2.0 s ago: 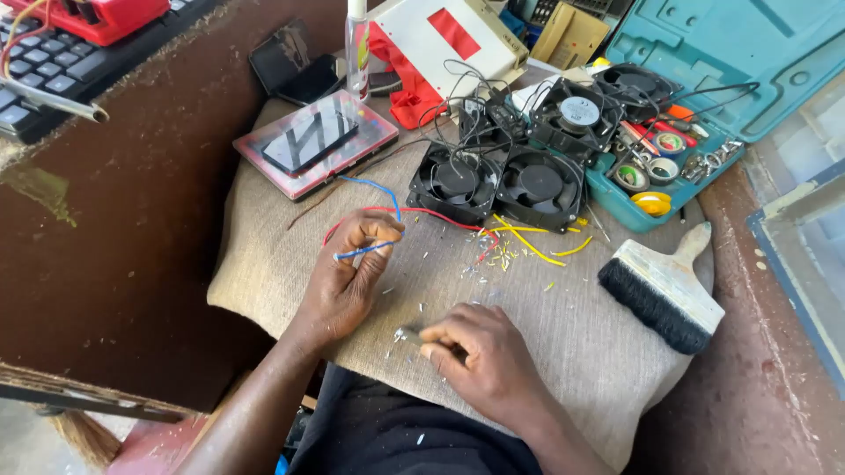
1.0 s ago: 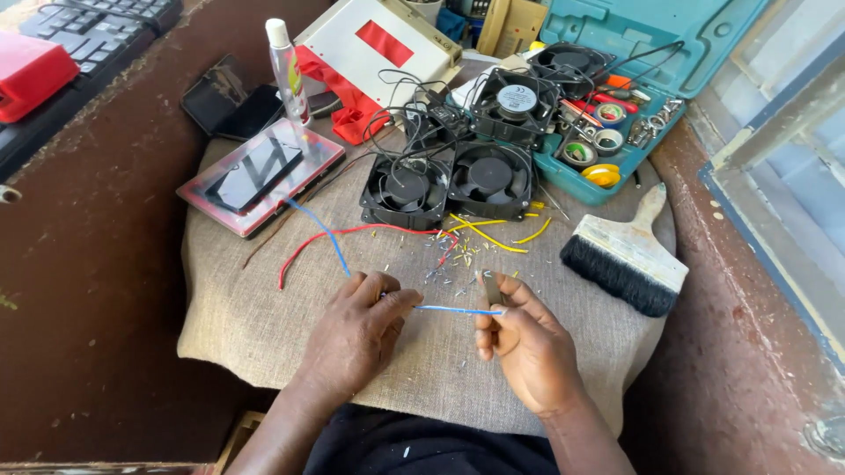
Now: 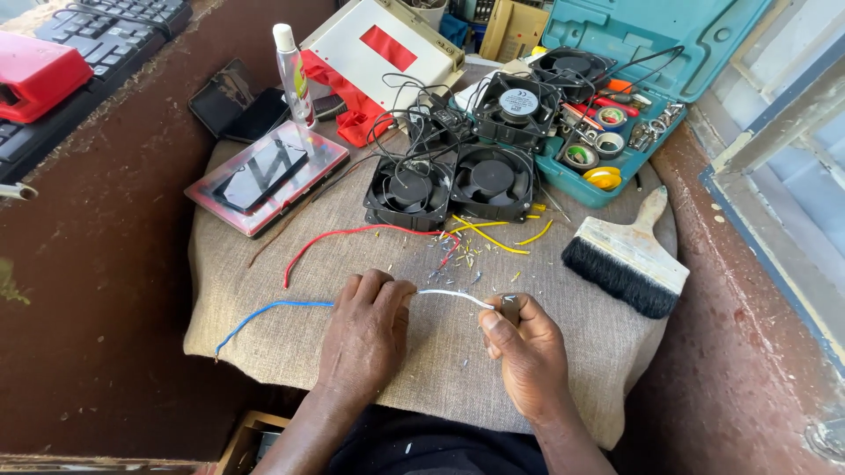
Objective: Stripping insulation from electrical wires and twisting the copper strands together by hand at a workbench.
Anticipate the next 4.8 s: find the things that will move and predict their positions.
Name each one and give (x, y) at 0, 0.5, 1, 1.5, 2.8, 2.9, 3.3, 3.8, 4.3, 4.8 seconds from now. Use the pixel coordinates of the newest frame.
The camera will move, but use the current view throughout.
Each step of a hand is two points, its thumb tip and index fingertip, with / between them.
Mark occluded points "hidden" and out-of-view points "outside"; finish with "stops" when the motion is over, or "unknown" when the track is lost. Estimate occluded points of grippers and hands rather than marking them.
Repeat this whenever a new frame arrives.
blue insulated wire: (330, 305) (325, 301) (356, 293) (343, 282) (323, 267) stops
small metal blade: (510, 307) (501, 307) (486, 315) (478, 321) (422, 360) (420, 360) (418, 362) (420, 362) (428, 361) (457, 339)
left hand: (403, 301)/(412, 290) (405, 296)/(409, 289) (447, 325)/(453, 327) (435, 332)/(442, 341) (424, 353)/(430, 355) (423, 350)/(427, 353) (423, 352)/(426, 356) stops
right hand: (488, 319)/(489, 309) (482, 318)/(482, 326) (475, 332)/(463, 331) (469, 339)/(461, 340) (440, 357)/(430, 354) (437, 359)/(429, 351) (435, 362)/(427, 356) (437, 359)/(426, 356) (449, 363)/(434, 360) (472, 342)/(465, 338)

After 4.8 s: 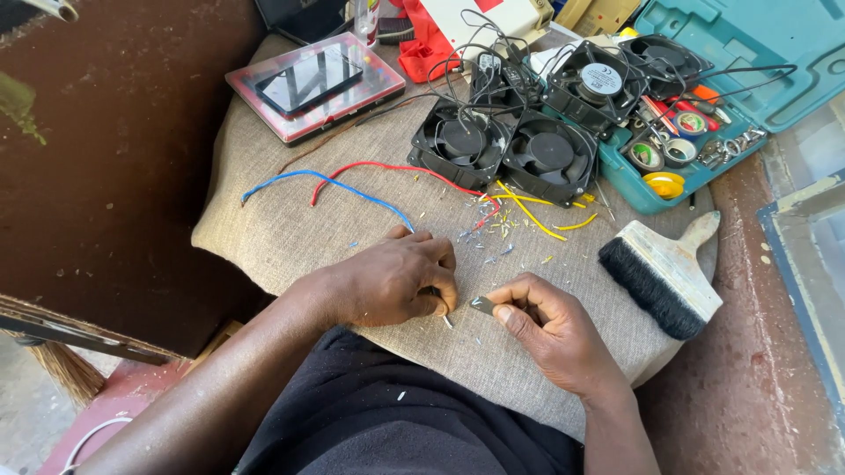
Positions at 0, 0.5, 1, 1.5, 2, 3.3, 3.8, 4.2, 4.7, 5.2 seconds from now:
blue insulated wire: (366, 195) (369, 198) (364, 205) (362, 209) (365, 209) (373, 217) (381, 217) stops
left hand: (445, 311)/(450, 317) (458, 296)/(455, 302) (456, 297)/(457, 297) (449, 294)/(450, 302) (450, 297)/(452, 302) (457, 304)/(457, 302) (459, 312)/(461, 303) (459, 307)/(460, 308) (454, 298)/(452, 313) (449, 300)/(451, 302)
right hand: (497, 311)/(489, 306) (474, 321)/(472, 316) (473, 312)/(466, 316) (467, 315)/(460, 308) (483, 310)/(465, 306) (482, 308)/(471, 315) (480, 308)/(472, 318) (476, 308)/(470, 322) (480, 306)/(473, 319) (493, 304)/(481, 311)

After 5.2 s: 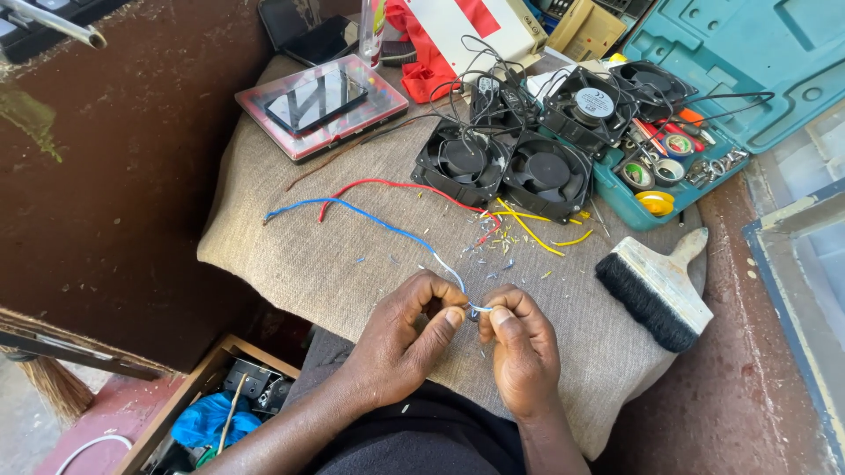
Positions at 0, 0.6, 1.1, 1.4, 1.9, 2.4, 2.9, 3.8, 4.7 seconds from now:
blue insulated wire: (396, 230) (394, 239) (393, 244) (396, 242) (401, 242) (396, 250) (396, 252) (409, 264) (422, 276)
small metal blade: (477, 315) (477, 315) (477, 315) (477, 315) (477, 315) (477, 315) (477, 315) (511, 308) (430, 266)
left hand: (459, 310)/(460, 312) (461, 319)/(458, 317) (448, 318)/(451, 321) (446, 333)/(448, 336) (439, 339)/(453, 310) (414, 312)/(416, 306) (402, 348)/(427, 337) (443, 327)/(425, 279) (458, 359)/(414, 241)
right hand: (498, 314)/(486, 321) (512, 321)/(502, 321) (514, 323)/(506, 324) (522, 327)/(479, 321) (457, 347)/(457, 329) (468, 347)/(463, 322) (465, 353)/(458, 341) (503, 323)/(504, 291) (443, 284)/(428, 269)

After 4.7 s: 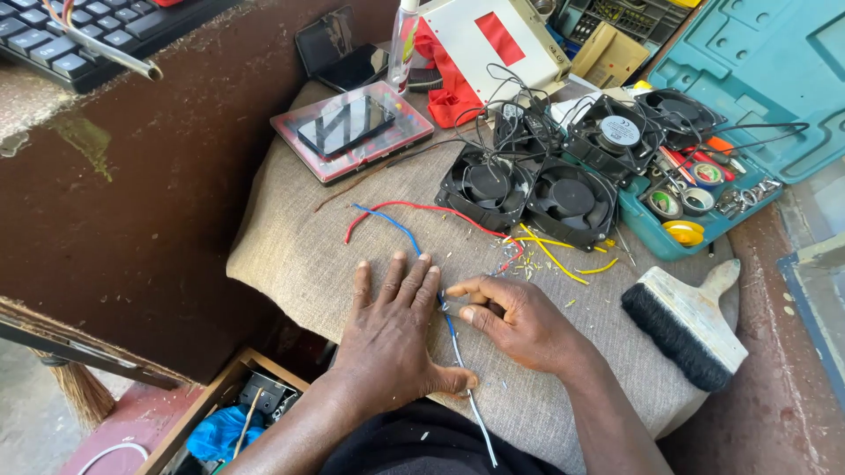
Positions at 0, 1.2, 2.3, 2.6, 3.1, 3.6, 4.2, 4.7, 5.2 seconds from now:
small metal blade: (454, 302) (460, 316) (465, 317) (473, 333) (461, 318) (469, 352) (466, 321) (477, 350) (474, 334)
right hand: (462, 312)/(447, 296) (460, 316)/(449, 306) (462, 320)/(448, 307) (472, 334)/(456, 324) (455, 315)/(442, 304) (464, 353)/(453, 344) (461, 326)/(452, 314) (471, 347)/(457, 339) (467, 333)/(454, 322)

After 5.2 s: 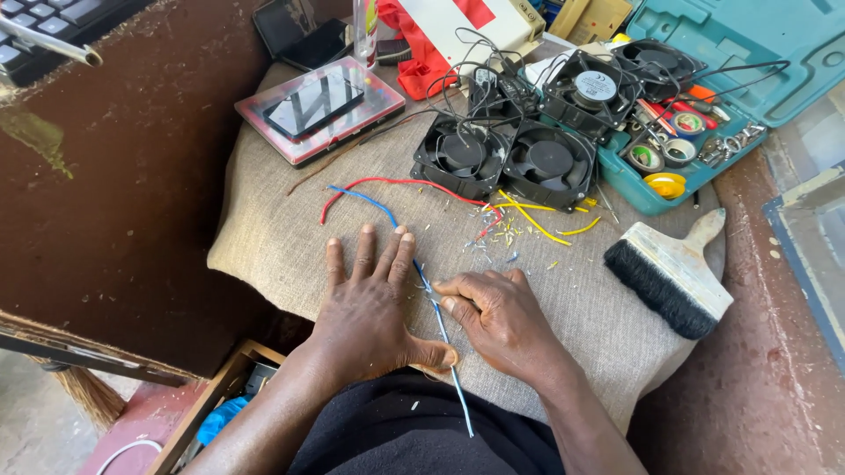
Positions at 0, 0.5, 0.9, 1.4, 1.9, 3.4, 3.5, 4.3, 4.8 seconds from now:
small metal blade: (436, 297) (440, 304) (444, 309) (439, 310) (440, 303) (434, 300) (433, 288) (432, 297) (424, 278)
right hand: (445, 303)/(434, 294) (449, 309)/(437, 303) (461, 313)/(444, 306) (447, 314)/(436, 307) (453, 304)/(438, 294) (449, 299)/(431, 295) (441, 288)/(427, 280) (445, 300)/(430, 295) (434, 284)/(422, 272)

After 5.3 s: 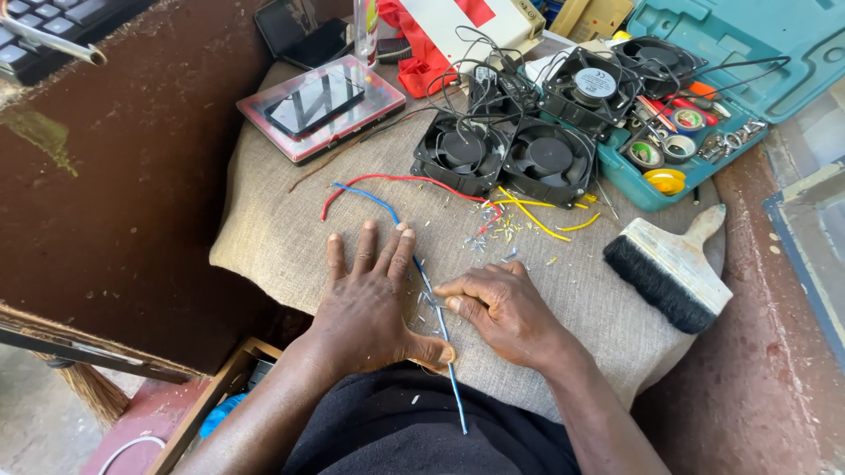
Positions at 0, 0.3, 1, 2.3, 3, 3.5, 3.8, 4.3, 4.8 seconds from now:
small metal blade: (436, 300) (424, 277) (441, 292) (457, 283) (445, 274) (422, 250) (421, 248) (423, 252) (438, 274)
left hand: (455, 365)/(408, 229) (454, 365)/(408, 232) (456, 367)/(408, 230) (454, 367)/(410, 232) (444, 321)/(413, 214) (446, 320)/(413, 208) (462, 324)/(411, 210) (474, 327)/(409, 219) (471, 324)/(411, 222)
right hand: (451, 301)/(435, 297) (435, 279)/(422, 268) (452, 296)/(438, 284) (472, 286)/(455, 274) (458, 268)/(442, 262) (430, 242)/(417, 241) (427, 240)/(414, 237) (433, 244)/(419, 246) (446, 264)/(432, 266)

